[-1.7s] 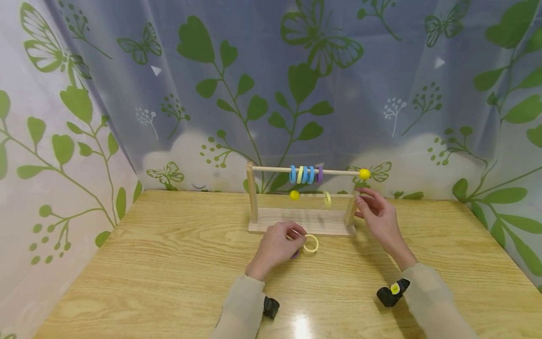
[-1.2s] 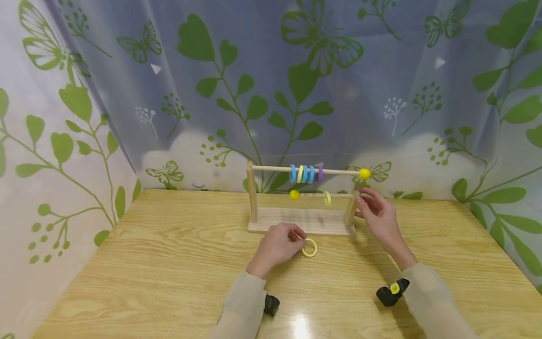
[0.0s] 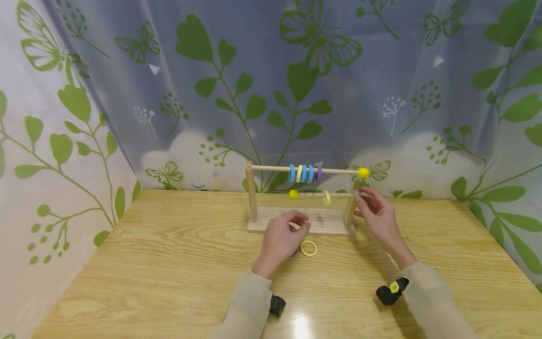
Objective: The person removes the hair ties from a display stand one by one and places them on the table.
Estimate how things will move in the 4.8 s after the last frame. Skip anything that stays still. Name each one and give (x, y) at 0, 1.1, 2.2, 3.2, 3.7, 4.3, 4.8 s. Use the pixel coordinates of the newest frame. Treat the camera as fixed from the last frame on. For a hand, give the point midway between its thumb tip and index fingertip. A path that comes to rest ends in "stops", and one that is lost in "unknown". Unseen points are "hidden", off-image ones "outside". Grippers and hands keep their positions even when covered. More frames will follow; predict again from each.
yellow hair tie: (327, 197) (327, 197) (326, 197) (319, 197) (313, 195) (305, 194) (299, 193)
left hand: (307, 219) (322, 203) (327, 199) (318, 199) (312, 198) (305, 197) (299, 197)

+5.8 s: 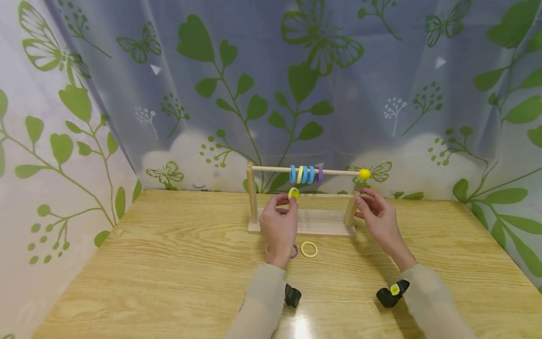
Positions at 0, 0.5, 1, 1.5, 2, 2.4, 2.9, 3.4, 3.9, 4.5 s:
yellow hair tie: (293, 195) (292, 195) (288, 194) (285, 195) (282, 198) (284, 202) (284, 204) (293, 208) (304, 215) (316, 224)
left hand: (291, 196) (289, 196) (287, 195) (284, 196) (279, 198) (280, 200) (279, 202) (287, 205) (298, 210) (309, 217)

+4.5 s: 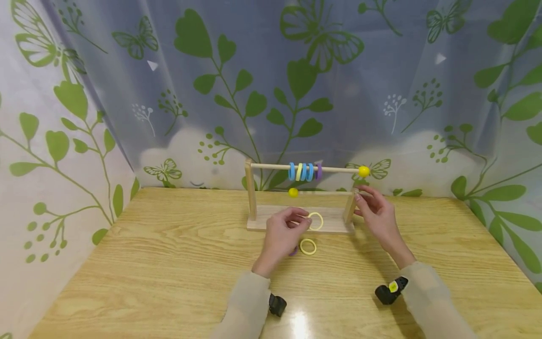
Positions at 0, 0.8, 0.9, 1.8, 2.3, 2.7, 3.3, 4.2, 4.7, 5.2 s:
yellow hair tie: (315, 221) (326, 233) (326, 234) (325, 243) stops
left hand: (308, 215) (319, 225) (320, 226) (322, 234) (322, 235) (319, 233) (302, 222) (288, 210) (276, 197) (263, 176)
right hand: (352, 191) (353, 190) (353, 190) (353, 190) (353, 191) (352, 191) (352, 191) (350, 192) (350, 188) (340, 183)

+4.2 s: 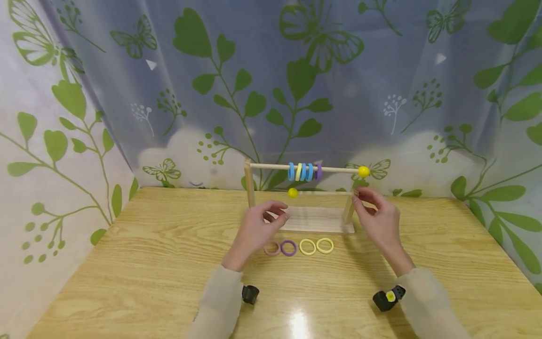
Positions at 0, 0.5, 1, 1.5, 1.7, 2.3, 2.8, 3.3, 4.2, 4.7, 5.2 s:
purple hair tie: (319, 171) (319, 171) (319, 171) (319, 171) (319, 171) (319, 171) (318, 172) (319, 171) (327, 170) (337, 171) (347, 171)
left hand: (287, 211) (275, 197) (262, 176) (252, 162) stops
right hand: (350, 192) (350, 188) (340, 183) (331, 179) (327, 178) (317, 179) (315, 178) (317, 178) (326, 177) (334, 177) (344, 177)

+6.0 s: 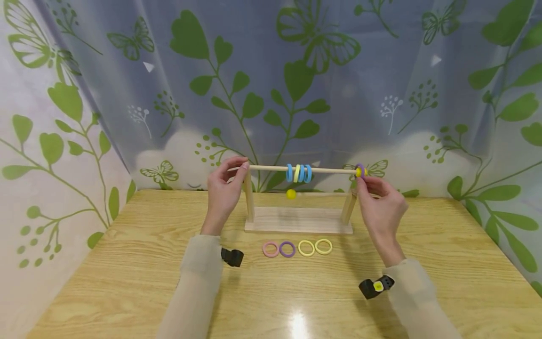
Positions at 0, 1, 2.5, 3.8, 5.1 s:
purple hair tie: (361, 171) (374, 179) (367, 209) (345, 242) (336, 251)
right hand: (356, 178) (373, 183) (369, 207) (348, 234) (337, 243)

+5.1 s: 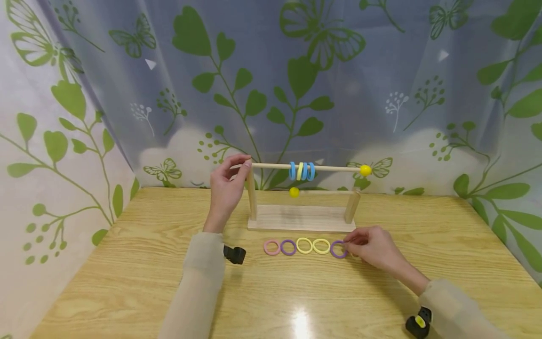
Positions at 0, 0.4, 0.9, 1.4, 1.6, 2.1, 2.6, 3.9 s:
right hand: (340, 241) (342, 239) (344, 231) (338, 220) (336, 214) (332, 199) (327, 191) (309, 179)

